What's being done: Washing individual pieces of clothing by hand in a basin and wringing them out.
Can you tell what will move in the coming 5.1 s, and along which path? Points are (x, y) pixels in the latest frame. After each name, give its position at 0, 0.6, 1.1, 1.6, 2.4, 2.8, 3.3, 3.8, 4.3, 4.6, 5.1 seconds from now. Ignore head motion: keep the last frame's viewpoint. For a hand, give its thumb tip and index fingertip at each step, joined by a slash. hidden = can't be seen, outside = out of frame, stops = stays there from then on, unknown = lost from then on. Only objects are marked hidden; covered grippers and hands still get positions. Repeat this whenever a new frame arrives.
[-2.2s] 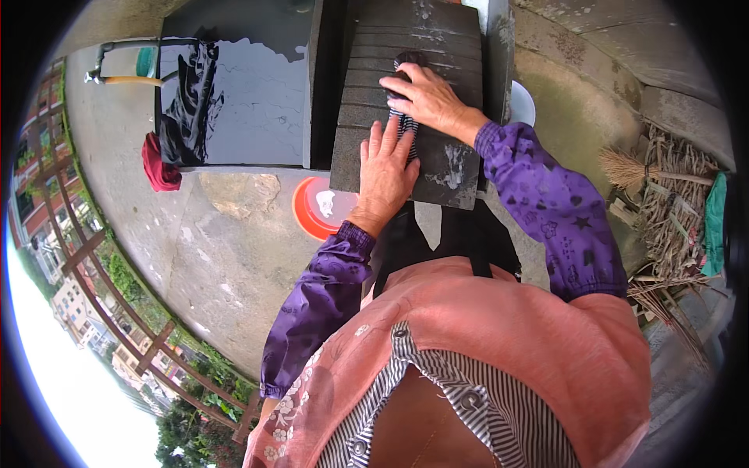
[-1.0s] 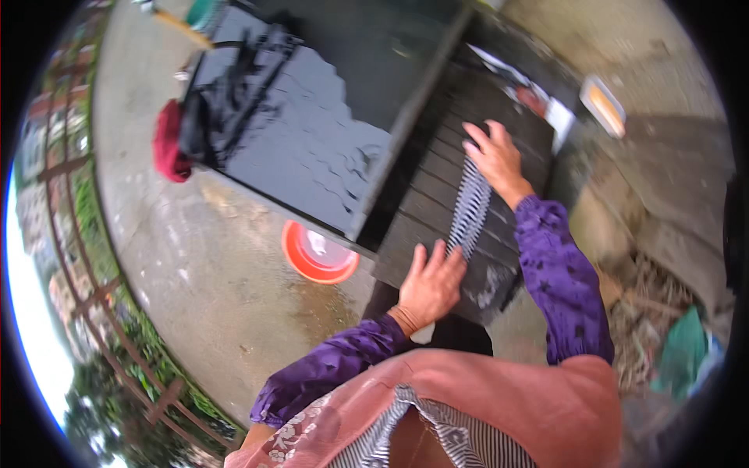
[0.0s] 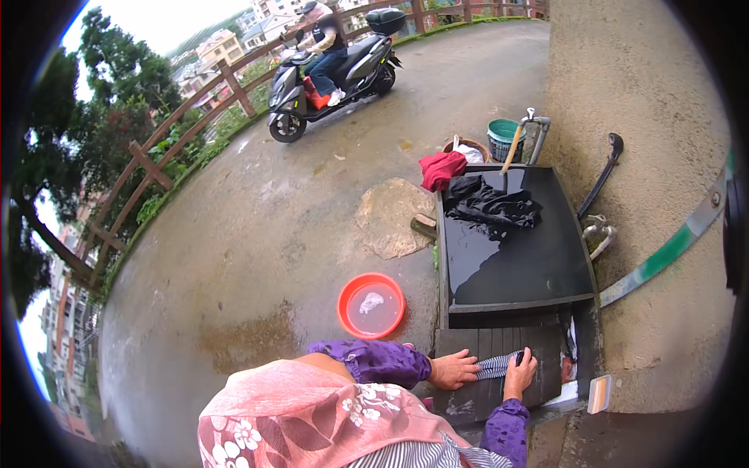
black-and-white striped sock: (494, 367) (491, 365) (491, 365) (513, 358) (506, 364) (511, 366) (537, 369) (506, 367) (504, 362) (515, 362) (516, 364)
scrubbing brush: (518, 359) (521, 374) (511, 407) (493, 361) hidden hidden (544, 391) (522, 359) hidden hidden hidden
left hand: (461, 386)/(475, 379) (486, 315)/(489, 321) (507, 287)/(508, 301) (452, 388)/(468, 383) (448, 386)/(464, 383) (448, 383)/(466, 383) (520, 363)/(538, 355) (463, 380)/(481, 369) (459, 387)/(477, 378) (457, 392)/(475, 384) (457, 392)/(474, 386)
right hand: (513, 360)/(527, 349) (520, 363)/(536, 353) (517, 393)/(530, 388) (487, 357)/(501, 349) (516, 347)/(524, 341) (538, 334)/(546, 334) (565, 376)/(565, 370) (502, 357)/(515, 351) (514, 348)/(524, 343) (533, 345)/(542, 341) (535, 347)/(543, 345)

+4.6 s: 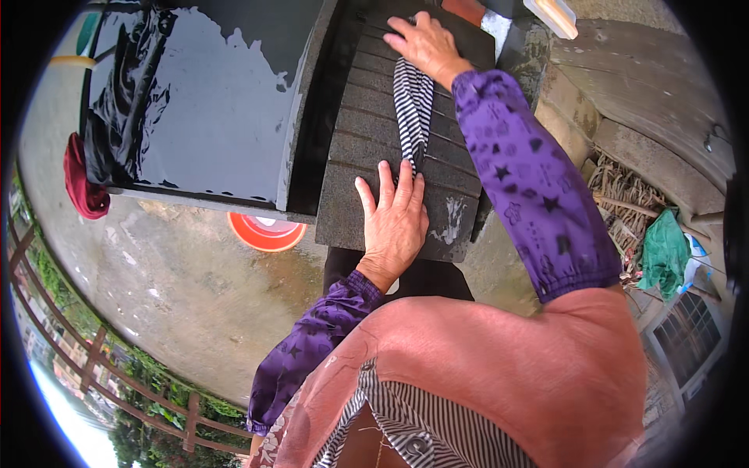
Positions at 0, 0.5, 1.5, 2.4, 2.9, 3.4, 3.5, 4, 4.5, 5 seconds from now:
black-and-white striped sock: (413, 113) (417, 110) (256, 102) (220, 98) (197, 124) (233, 93) (220, 98) (199, 134) (231, 118) (208, 141)
scrubbing brush: hidden hidden (455, 29) (464, 16) stops
left hand: (419, 210)/(416, 177) (420, 211)/(419, 180) (213, 116)/(203, 95) (211, 128)/(207, 113) (192, 87)/(226, 72) (219, 102)/(221, 101) (219, 102)/(215, 101) (210, 88)/(222, 84) (218, 107)/(224, 104) (216, 96)/(228, 90)
right hand: (386, 49)/(387, 31) (393, 46)/(395, 30) (450, 62)/(457, 44) (241, 78)/(243, 63) (193, 110)/(194, 108) (255, 50)/(270, 41) (241, 76)/(248, 60) (190, 116)/(204, 116) (251, 91)/(252, 73) (198, 117)/(211, 116)

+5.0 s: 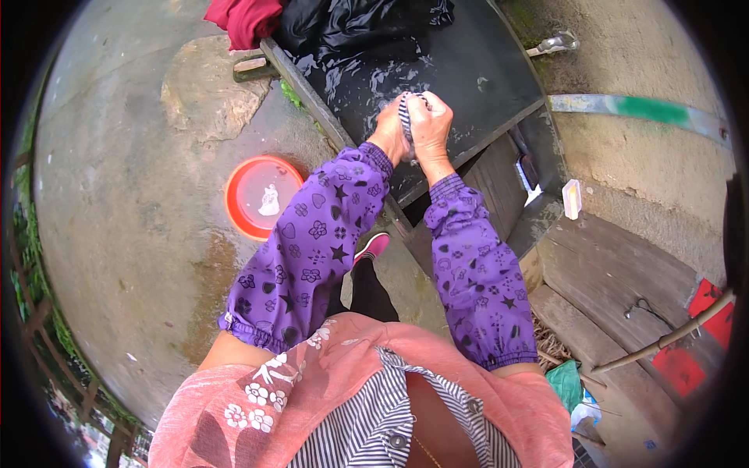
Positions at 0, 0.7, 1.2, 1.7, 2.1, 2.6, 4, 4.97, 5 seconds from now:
black-and-white striped sock: (406, 117) (421, 108) (411, 131) (468, 143) (515, 178) (527, 231) (404, 203) hidden hidden
left hand: (409, 93)/(418, 99) (412, 112)/(399, 115) (400, 108)/(402, 109) (441, 112)/(434, 111) (531, 160)/(513, 142) (526, 244)/(524, 225) (380, 188)/(387, 203) (245, 222)/(235, 218) (244, 223)/(236, 220)
right hand: (415, 98)/(416, 106) (420, 116)/(424, 110) (417, 109)/(423, 114) (478, 121)/(474, 122) (538, 140)/(520, 122) (544, 189)/(535, 179) (419, 155)/(427, 155) (310, 173)/(314, 164) (309, 173)/(314, 165)

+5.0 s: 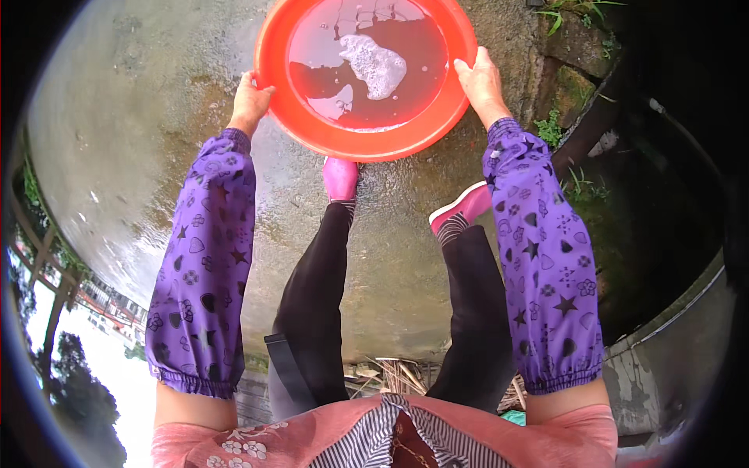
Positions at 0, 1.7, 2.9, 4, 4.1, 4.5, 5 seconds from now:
red plastic basin: (366, 67) outside (598, 463) hidden hidden hidden hidden
left hand: (275, 88)/(262, 76) outside/(640, 461) (621, 430)/(632, 405) (663, 434)/(677, 399) unknown
right hand: (456, 64)/(469, 56) (600, 467)/(605, 460) (603, 458)/(609, 445) unknown

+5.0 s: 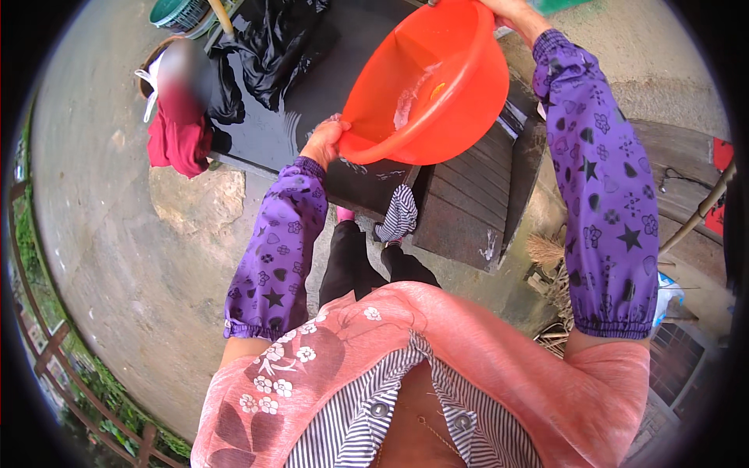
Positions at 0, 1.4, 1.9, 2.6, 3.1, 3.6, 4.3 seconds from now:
red plastic basin: (424, 84) (456, 148) (432, 139) (442, 152) (438, 150) (430, 142) (460, 158)
left hand: (346, 123)/(349, 117) (407, 117)/(401, 102) (397, 121)/(389, 109) (378, 143)/(369, 130) (386, 149)/(374, 136) (406, 110)/(388, 99) (387, 120)/(387, 116)
right hand: outside/(459, 1) (497, 141)/(500, 130) (396, 138)/(381, 129) (418, 203)/(410, 199) (456, 129)/(452, 120) (470, 148)/(463, 148) (521, 163)/(517, 160)

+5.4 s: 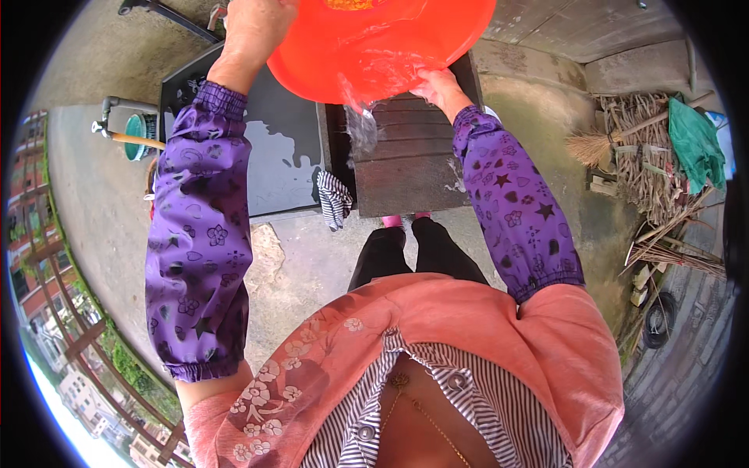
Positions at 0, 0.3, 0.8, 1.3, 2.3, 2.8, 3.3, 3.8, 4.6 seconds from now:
black-and-white striped sock: (334, 198) (334, 198) (334, 198) (334, 198) (316, 193) (268, 158) (305, 141) (292, 138) (312, 129)
red plastic basin: (374, 29) (392, 30) (511, 44) (581, 128) (503, 118) (503, 118) (503, 118) hidden hidden
left hand: outside (277, 21)/outside (354, 3)/outside (391, 99)/(372, 70) (323, 208)/(301, 197) (281, 170)/(264, 162) (295, 152)/(293, 137) (296, 144)/(288, 146) (290, 127)/(298, 132)
right hand: (423, 67)/(426, 61) (432, 47)/(436, 47) (576, 53)/(580, 46) (568, 181)/(570, 180) (532, 165)/(530, 164) (356, 122)/(348, 115) (283, 127)/(290, 130) (302, 130)/(297, 122) (284, 118)/(295, 115)

